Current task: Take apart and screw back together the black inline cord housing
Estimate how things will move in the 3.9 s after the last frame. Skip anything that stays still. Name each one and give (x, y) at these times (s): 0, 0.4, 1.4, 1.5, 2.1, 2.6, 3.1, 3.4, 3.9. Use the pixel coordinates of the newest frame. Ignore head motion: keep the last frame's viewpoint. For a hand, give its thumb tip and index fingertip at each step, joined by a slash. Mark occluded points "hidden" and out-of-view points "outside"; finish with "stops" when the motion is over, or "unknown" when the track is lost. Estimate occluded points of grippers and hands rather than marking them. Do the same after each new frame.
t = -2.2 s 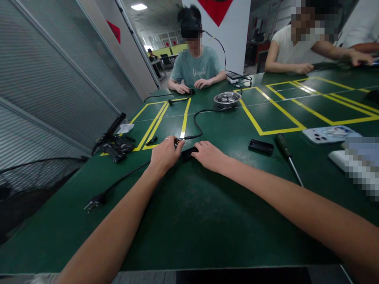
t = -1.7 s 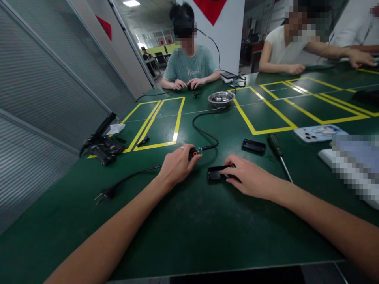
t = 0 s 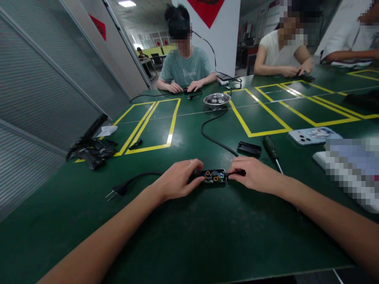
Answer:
black housing cover half: (249, 148) (249, 148) (249, 140) (245, 143) (235, 162) (232, 163) (215, 171) (212, 174) (221, 174)
left hand: (205, 181)/(205, 173) (201, 177)/(199, 179) (201, 179)/(199, 178) (200, 179)/(197, 179) (200, 178)/(200, 179) (201, 179)/(200, 179) (198, 179)/(198, 179) (198, 177)/(199, 176) (219, 190)/(228, 168)
right hand: (231, 177)/(230, 177) (230, 177)/(230, 177) (251, 146)/(250, 129) (248, 152)/(246, 132) (238, 168)/(228, 146) (236, 171)/(224, 145) (227, 180)/(216, 158) (224, 183)/(212, 176) (262, 138)/(275, 139)

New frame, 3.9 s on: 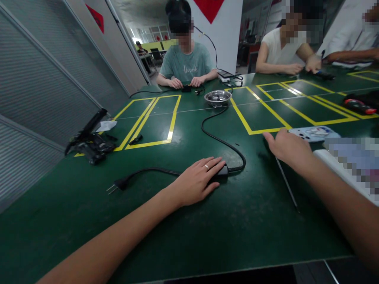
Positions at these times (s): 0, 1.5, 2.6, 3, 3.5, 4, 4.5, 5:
green-handled screwdriver: (277, 159) (283, 130) (278, 132) (279, 133) (276, 131) (274, 129) (281, 133) (279, 134)
small black screw: (237, 144) (228, 156) (226, 165) hidden hidden hidden hidden hidden
left hand: (219, 185)/(227, 164) (216, 181)/(227, 171) (216, 181)/(227, 169) stops
right hand: (262, 135)/(275, 137) (280, 121)/(282, 122) (271, 125)/(275, 128) (272, 126)/(276, 128) (281, 125)/(276, 123) (281, 122)/(274, 124) (278, 121)/(275, 125) (288, 117)/(278, 130)

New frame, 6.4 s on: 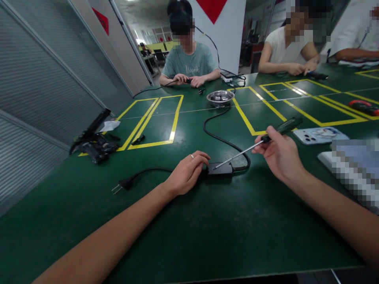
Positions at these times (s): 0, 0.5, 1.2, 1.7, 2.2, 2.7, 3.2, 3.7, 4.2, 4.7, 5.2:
green-handled screwdriver: (264, 140) (259, 143) (259, 143) (262, 141) (262, 141) (262, 141) (262, 140) (261, 141) (260, 142) (257, 138) (265, 148)
left hand: (203, 165)/(209, 167) (203, 165)/(209, 166) (209, 174)/(212, 171) (207, 174)/(208, 172) (207, 176)/(212, 171) (209, 179)/(215, 167) (210, 180)/(215, 168) (210, 179)/(215, 167) (210, 180)/(214, 162) (210, 180)/(215, 162) (215, 178)/(219, 162)
right hand: (270, 127)/(267, 134) (262, 135)/(261, 136) (262, 134)/(262, 135) (264, 133)/(265, 134) (265, 132)/(266, 133) (260, 138)/(260, 135) (259, 138)/(256, 137) (255, 140)/(255, 138) (257, 140)/(256, 135) (259, 137)/(257, 131) (256, 140)/(256, 139)

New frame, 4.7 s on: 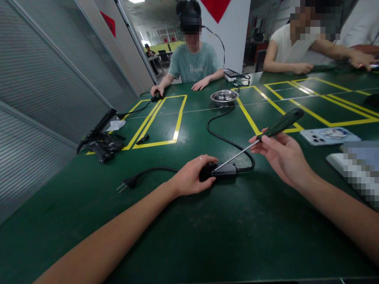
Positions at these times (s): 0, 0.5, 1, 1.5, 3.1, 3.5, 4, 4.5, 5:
black power cord with inline circuit board: (224, 171) (221, 170) (173, 148) (172, 146) (173, 146) (171, 144) (172, 145) (170, 141) (162, 134)
black housing base half: (225, 177) (223, 175) (175, 151) (175, 150) (175, 150) (175, 149) (176, 150) (177, 150) (171, 152)
black housing cover half: (224, 169) (222, 168) (174, 145) (171, 142) (260, 145) (248, 144) (257, 148) stops
green-handled screwdriver: (262, 138) (270, 149) (272, 146) (270, 145) (289, 147) stops
left hand: (213, 180)/(218, 162) (219, 179)/(223, 162) (175, 153)/(174, 144) (175, 149)/(172, 141) (178, 149)/(174, 143) (177, 147)/(173, 143) (177, 147)/(173, 144) (176, 144)/(170, 139) (167, 136)/(161, 131)
right hand: (265, 137)/(262, 132) (261, 140)/(261, 139) (264, 142)/(267, 141) (264, 144)/(267, 144) (267, 132)/(253, 135) (246, 148)/(245, 138) unknown

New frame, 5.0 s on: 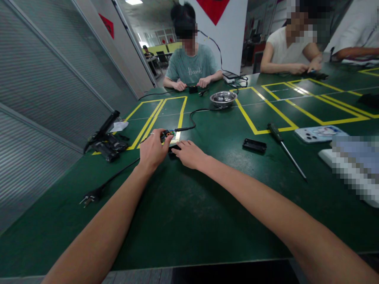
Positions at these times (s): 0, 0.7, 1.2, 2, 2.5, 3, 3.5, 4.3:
black power cord with inline circuit board: (166, 134) (202, 151) (219, 168) stops
black housing base half: (175, 151) (221, 175) (225, 176) (223, 177) stops
left hand: (171, 136)/(165, 131) (205, 156)/(199, 146) (221, 179)/(218, 164) (219, 182)/(220, 167) (215, 181)/(217, 167) (209, 172)/(204, 175) stops
right hand: (177, 155)/(173, 151) (230, 183)/(221, 178) (235, 169)/(228, 164) (236, 170)/(232, 168) (236, 171)/(233, 171) (235, 171)/(232, 172) (234, 170)/(230, 172) (251, 150)/(254, 136)

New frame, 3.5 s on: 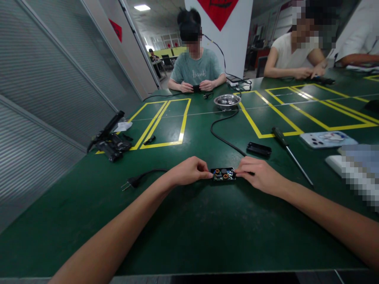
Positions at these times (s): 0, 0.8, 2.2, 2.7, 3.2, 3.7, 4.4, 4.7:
black housing cover half: (259, 150) (259, 148) (239, 161) (237, 160) (221, 171) (221, 171) (230, 173) (228, 172)
green-handled screwdriver: (288, 150) (288, 150) (288, 150) (288, 150) (288, 150) (288, 150) (288, 152) (284, 142)
left hand: (214, 176)/(208, 179) (214, 175)/(208, 178) (212, 177)/(209, 179) (209, 179)/(210, 179) (209, 178)/(209, 179) (214, 171)/(209, 161) (234, 186)/(234, 163) (229, 183)/(231, 165)
right hand: (238, 174)/(234, 176) (255, 154)/(258, 140) (242, 170)/(235, 149) (241, 170)/(235, 147) (233, 180)/(223, 172) (236, 176)/(226, 167) (276, 143)/(286, 142) (284, 130)/(279, 137)

